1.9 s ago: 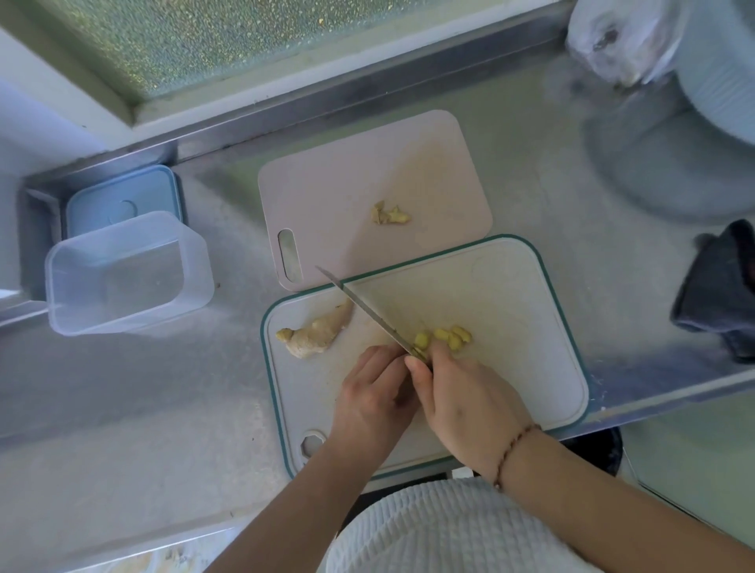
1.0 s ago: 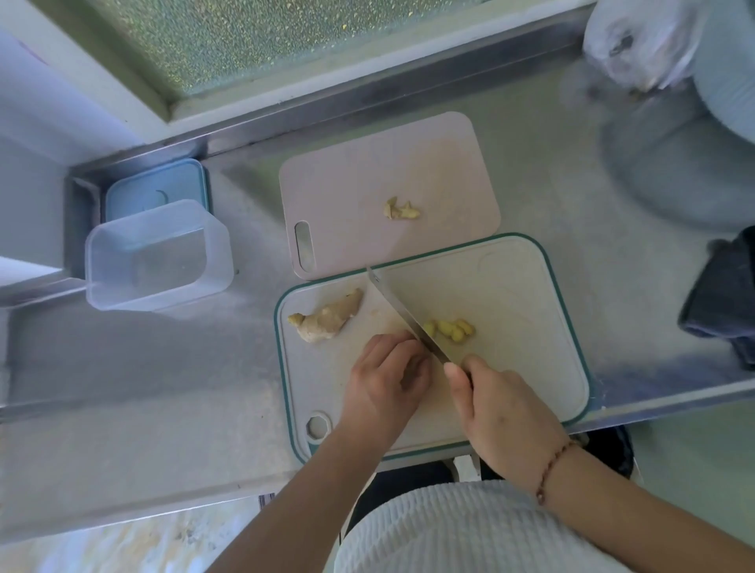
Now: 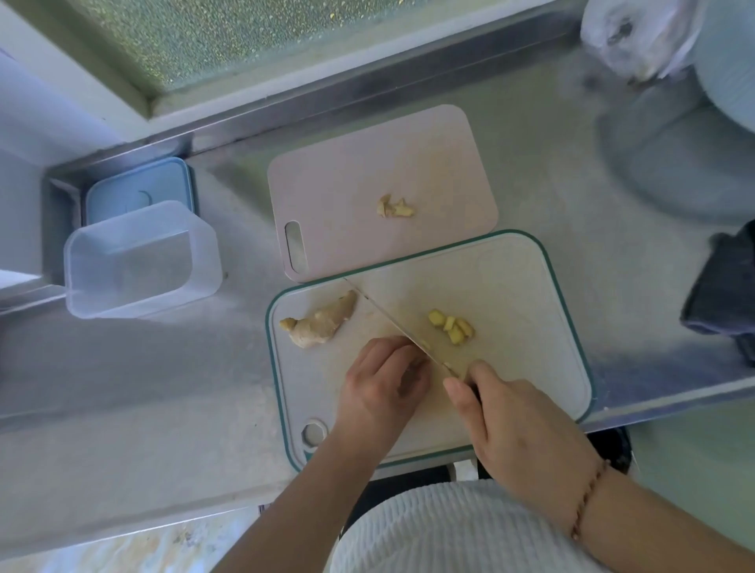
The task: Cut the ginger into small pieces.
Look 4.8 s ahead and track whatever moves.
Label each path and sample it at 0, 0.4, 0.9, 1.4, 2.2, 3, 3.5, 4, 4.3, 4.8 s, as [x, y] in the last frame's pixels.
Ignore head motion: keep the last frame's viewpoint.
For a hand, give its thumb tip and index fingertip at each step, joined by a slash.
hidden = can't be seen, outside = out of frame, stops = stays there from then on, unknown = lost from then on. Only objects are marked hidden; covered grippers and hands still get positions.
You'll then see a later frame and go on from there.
kitchen knife: [416, 341] [404, 322] [402, 306] [407, 337] [440, 349] [491, 302] [490, 298] [475, 293] [441, 328] [432, 351]
small finger-shaped ginger piece: [419, 362] [415, 363] [409, 365] [403, 366] [407, 360] [412, 349] [415, 343] stops
small ginger end scrap: hidden hidden hidden hidden hidden [443, 305] [413, 270] [392, 215] stops
left hand: [419, 360]/[417, 351] [419, 351]/[416, 353] [420, 355]/[419, 350] [412, 361]/[411, 348] [413, 363]/[408, 352] [427, 313]/[438, 299] [402, 271]/[411, 269] [364, 220]/[371, 222] [416, 352]/[416, 346] [416, 350]/[416, 343]
right hand: [454, 388]/[464, 403] [424, 343]/[434, 361] [433, 327]/[433, 348] [456, 372]/[462, 371] [484, 381]/[503, 413] [533, 341]/[537, 386] [526, 344]/[535, 385] [516, 333]/[518, 374] [483, 369]/[498, 400] [482, 390]/[469, 404]

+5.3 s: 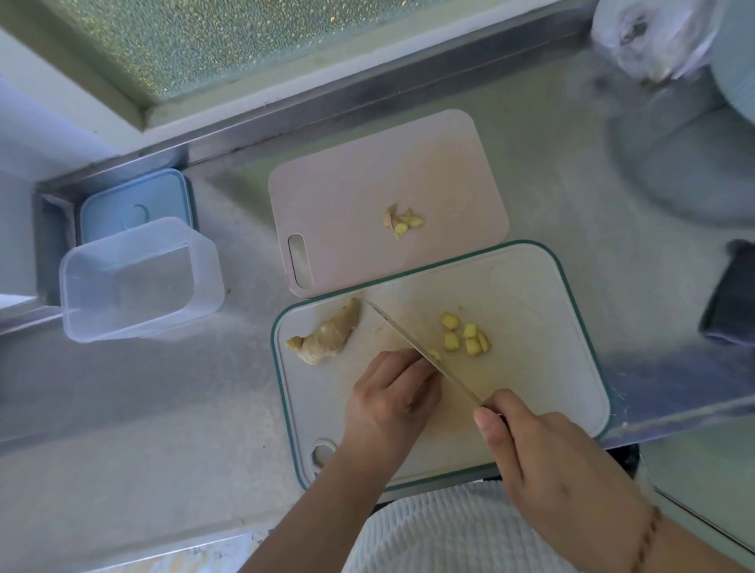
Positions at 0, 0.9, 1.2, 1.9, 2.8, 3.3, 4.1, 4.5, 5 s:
kitchen knife: [439, 365] [408, 333] [419, 348] [422, 343] [428, 304] [417, 348] [416, 333] [420, 352] [414, 310]
right hand: [495, 418]/[487, 427] [442, 372]/[451, 388] [448, 388]/[456, 398] [465, 393]/[483, 418] [459, 341]/[465, 365] [458, 394]/[469, 410] [452, 382]/[472, 406] [461, 403]/[469, 409] [443, 350]/[456, 367]

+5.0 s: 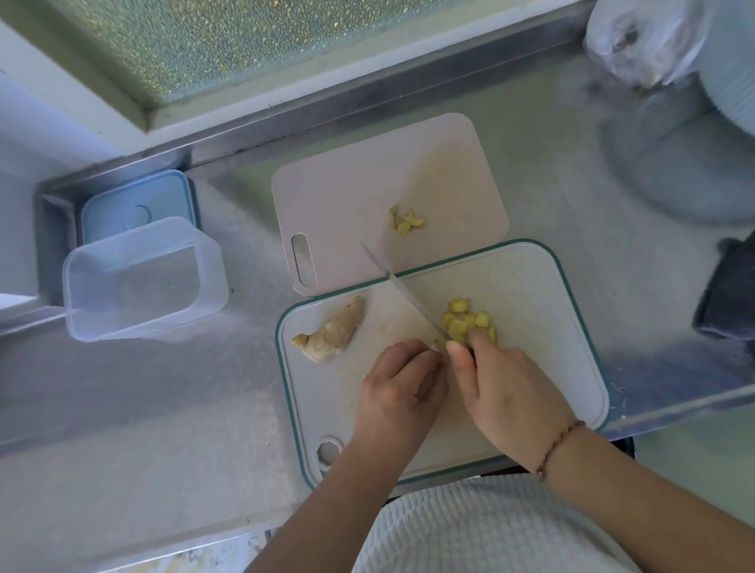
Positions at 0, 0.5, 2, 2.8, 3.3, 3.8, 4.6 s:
kitchen knife: [419, 306] [426, 341] [421, 340] [421, 342] [420, 335] [427, 339] [424, 341]
small finger-shaped ginger piece: [436, 348] [437, 352] hidden [427, 379] [428, 378] [430, 378] hidden
left hand: [434, 361]/[433, 357] [433, 364]/[433, 358] [430, 362]/[433, 363] [428, 359]/[421, 377] [433, 357]/[431, 364] [433, 359]/[432, 360] [434, 353]/[428, 369]
right hand: [449, 345]/[461, 361] [477, 392]/[481, 403] [464, 382]/[465, 389] [463, 389]/[478, 404] [458, 374]/[461, 381] [470, 379]/[476, 392] [463, 378]/[478, 392]

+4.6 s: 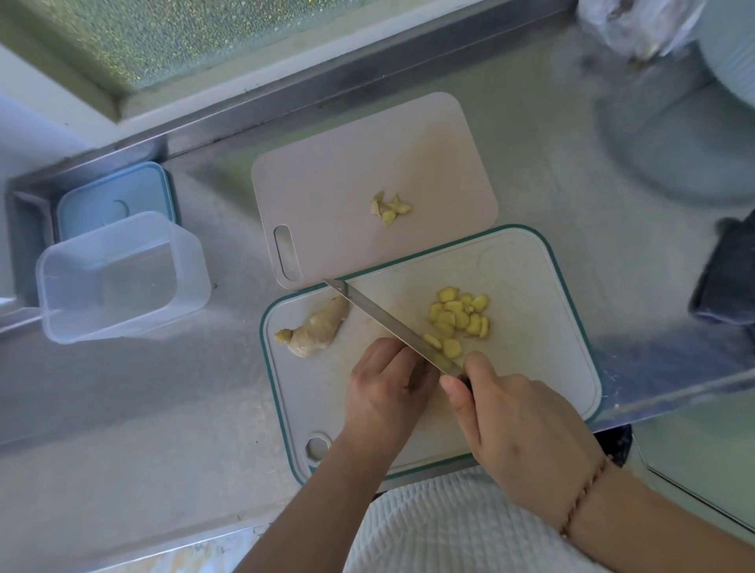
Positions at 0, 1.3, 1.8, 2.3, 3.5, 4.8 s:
kitchen knife: [407, 336] [411, 276] [409, 342] [414, 332] [448, 350] [410, 374]
small finger-shaped ginger piece: hidden hidden hidden hidden [426, 351] [415, 365]
left hand: [421, 346]/[416, 363] [423, 354]/[420, 353] [425, 363]/[415, 361] [401, 353]/[404, 346] [415, 362]/[414, 356] [406, 374]/[407, 368]
right hand: [447, 373]/[464, 387] [449, 315]/[449, 345] [444, 384]/[456, 394] [467, 378]/[451, 312] [501, 395]/[465, 394] [465, 429]/[438, 406]

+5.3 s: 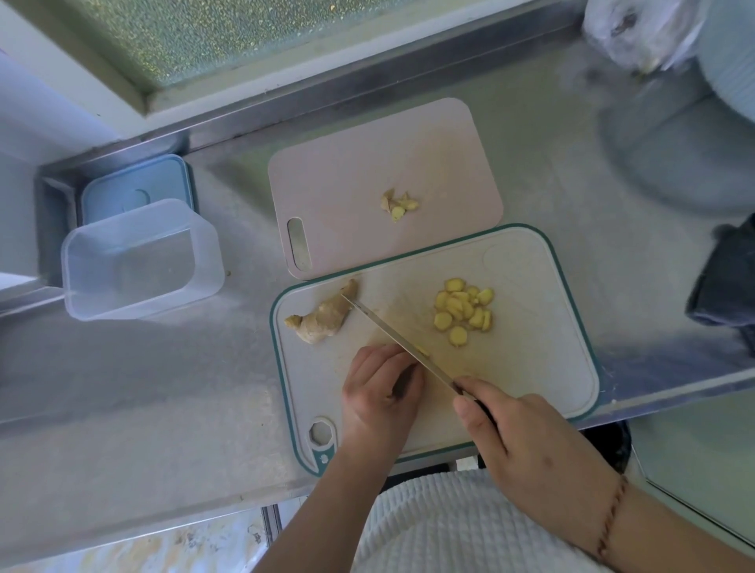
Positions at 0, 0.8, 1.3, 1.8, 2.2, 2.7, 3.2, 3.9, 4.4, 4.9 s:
kitchen knife: [415, 352] [413, 346] [412, 342] [409, 318] [465, 285] [500, 287] [465, 362] [430, 362] stops
large knobby ginger root: [323, 317] [323, 317] [323, 317] [323, 317] [323, 317] [323, 317] [320, 314] [382, 381] [374, 383] [385, 386]
small finger-shaped ginger piece: [419, 356] [420, 355] [422, 352] [424, 349] [414, 303] hidden hidden hidden hidden hidden
left hand: [413, 360]/[413, 354] [412, 357]/[415, 350] [414, 356]/[417, 348] [424, 354]/[419, 356] [418, 301]/[415, 298] [361, 202]/[352, 206] [344, 333]/[323, 306] [409, 382]/[392, 346] [397, 392]/[381, 351] [411, 406]/[398, 365]
right hand: [463, 399]/[439, 383] [464, 396]/[437, 375] [456, 392]/[434, 373] [446, 358]/[442, 377] [502, 341]/[499, 384] [561, 367]/[518, 377] [510, 402]/[494, 404] [476, 399]/[454, 405] [462, 390]/[444, 402] [472, 394]/[463, 427]

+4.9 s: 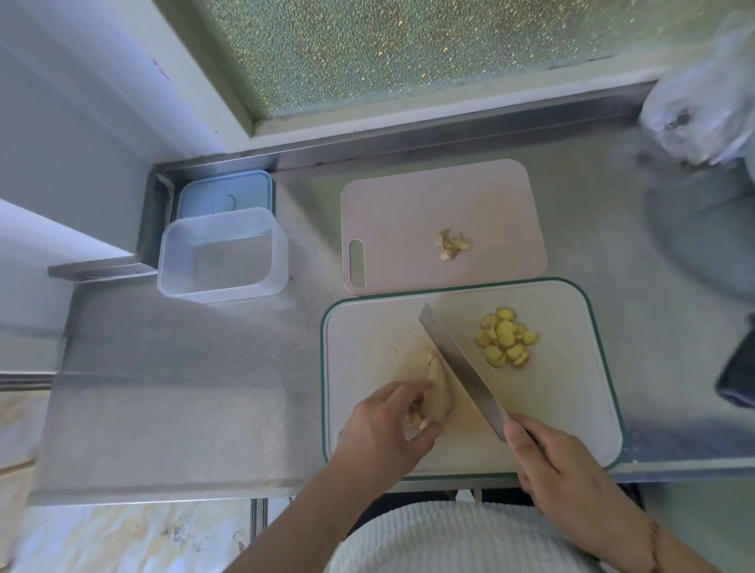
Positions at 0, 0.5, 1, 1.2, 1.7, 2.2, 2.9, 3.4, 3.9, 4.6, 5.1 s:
kitchen knife: [472, 382] [465, 376] [467, 381] [465, 379] [456, 375] [455, 374] [450, 366] [450, 367] [433, 338] [434, 353] [435, 352]
large knobby ginger root: [434, 396] [434, 386] [442, 389] [448, 390] [451, 384] stops
left hand: [441, 426]/[433, 386] [446, 413]/[430, 367] [448, 419]/[443, 373] [446, 436]/[448, 381] [447, 418]/[438, 384] stops
right hand: [505, 421]/[492, 449] [502, 417]/[487, 438] [512, 413]/[516, 453] [506, 410]/[484, 389] [500, 414]/[473, 410] [496, 405]/[475, 418] [489, 401]/[474, 417] [496, 395]/[476, 418] [470, 370]/[470, 407] [470, 386]/[462, 408] [468, 387]/[479, 418]

